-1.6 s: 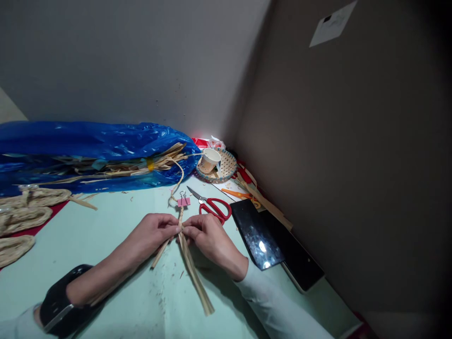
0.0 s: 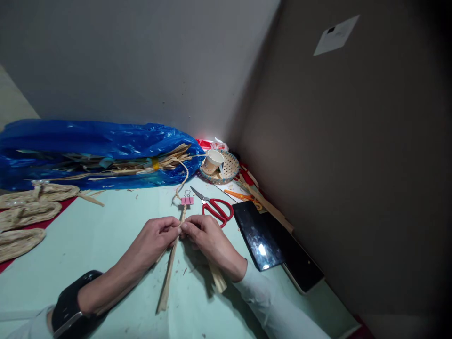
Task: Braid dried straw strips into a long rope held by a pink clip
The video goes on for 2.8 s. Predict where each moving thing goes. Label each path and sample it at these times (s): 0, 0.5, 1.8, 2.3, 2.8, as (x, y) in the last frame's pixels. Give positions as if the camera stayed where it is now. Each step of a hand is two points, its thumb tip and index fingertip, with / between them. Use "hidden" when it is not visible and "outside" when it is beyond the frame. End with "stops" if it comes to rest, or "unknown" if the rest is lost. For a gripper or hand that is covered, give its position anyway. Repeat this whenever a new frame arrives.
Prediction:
left hand: (186, 230)/(182, 238) (181, 228)/(175, 243) (196, 227)/(188, 236) (186, 225)/(180, 239) (186, 228)/(178, 243)
right hand: (182, 224)/(180, 239) (185, 229)/(184, 240) (185, 226)/(187, 239) (187, 232)/(188, 234) (189, 225)/(185, 238)

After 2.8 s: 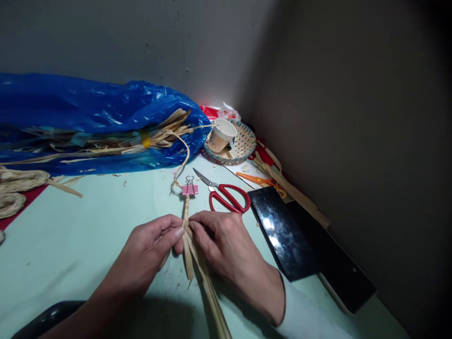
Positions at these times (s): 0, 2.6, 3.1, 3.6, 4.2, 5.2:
wide dried straw strip: (304, 201) (297, 183) (308, 182) (307, 182) (301, 195) (318, 235)
narrow dried straw strip: hidden (284, 159) (292, 155) (293, 155) (280, 169) (293, 200)
right hand: (192, 224)/(188, 242) (292, 167)/(290, 181) (311, 158)/(291, 162) (303, 151)/(288, 171) (297, 168)/(293, 178) (279, 184)/(279, 196)

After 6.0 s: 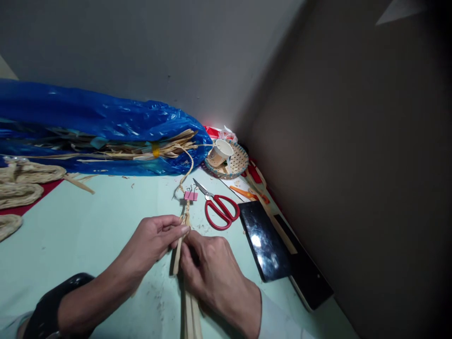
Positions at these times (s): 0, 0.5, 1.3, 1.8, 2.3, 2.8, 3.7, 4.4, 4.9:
wide dried straw strip: (191, 297) (184, 292) (180, 306) (179, 309) (177, 312) (197, 284) hidden hidden hidden
left hand: (196, 226)/(185, 236) (193, 232)/(183, 237) (194, 235)/(180, 242) (195, 235)/(179, 240) (196, 232)/(180, 240) (193, 224)/(181, 240) (190, 226)/(193, 233) (193, 227)/(191, 238) (192, 231)/(187, 242)
right hand: (186, 247)/(183, 255) (191, 217)/(192, 223) (262, 334)/outside (206, 305)/(188, 275) unknown

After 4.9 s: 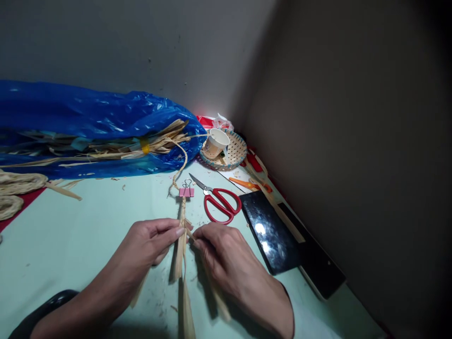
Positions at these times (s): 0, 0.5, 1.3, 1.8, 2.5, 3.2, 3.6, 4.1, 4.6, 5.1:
left hand: (190, 231)/(187, 242) (189, 231)/(189, 236) (187, 230)/(181, 242) (188, 236)/(181, 247) (182, 235)/(178, 258) (174, 276)/(194, 257) (187, 232)/(183, 229) (191, 231)/(189, 234) (192, 236)/(190, 247) (190, 232)/(188, 241)
right hand: (199, 243)/(195, 253) (189, 249)/(192, 262) (185, 234)/(186, 236) (191, 241)/(182, 255) (182, 229)/(189, 255) (182, 229)/(181, 255) (184, 228)/(191, 254) (198, 246)/(186, 240) (192, 261)/(181, 260) (194, 231)/(189, 236)

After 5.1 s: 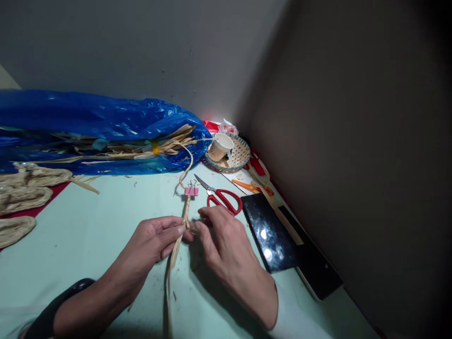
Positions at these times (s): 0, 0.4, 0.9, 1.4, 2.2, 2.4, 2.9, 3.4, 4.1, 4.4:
left hand: (192, 226)/(191, 235) (192, 224)/(186, 222) (184, 230)/(177, 245) (187, 259)/(192, 266) (199, 232)/(190, 240) (196, 231)/(181, 253) (196, 232)/(192, 246) (195, 230)/(184, 249) (199, 231)/(181, 251) (199, 231)/(181, 252)
right hand: (197, 225)/(192, 230) (186, 229)/(184, 237) (187, 231)/(187, 255) (186, 232)/(181, 250) (202, 245)/(193, 255) (212, 261)/(197, 257) (186, 263)/(185, 265) (193, 221)/(190, 229) (194, 220)/(192, 218) (196, 223)/(193, 220)

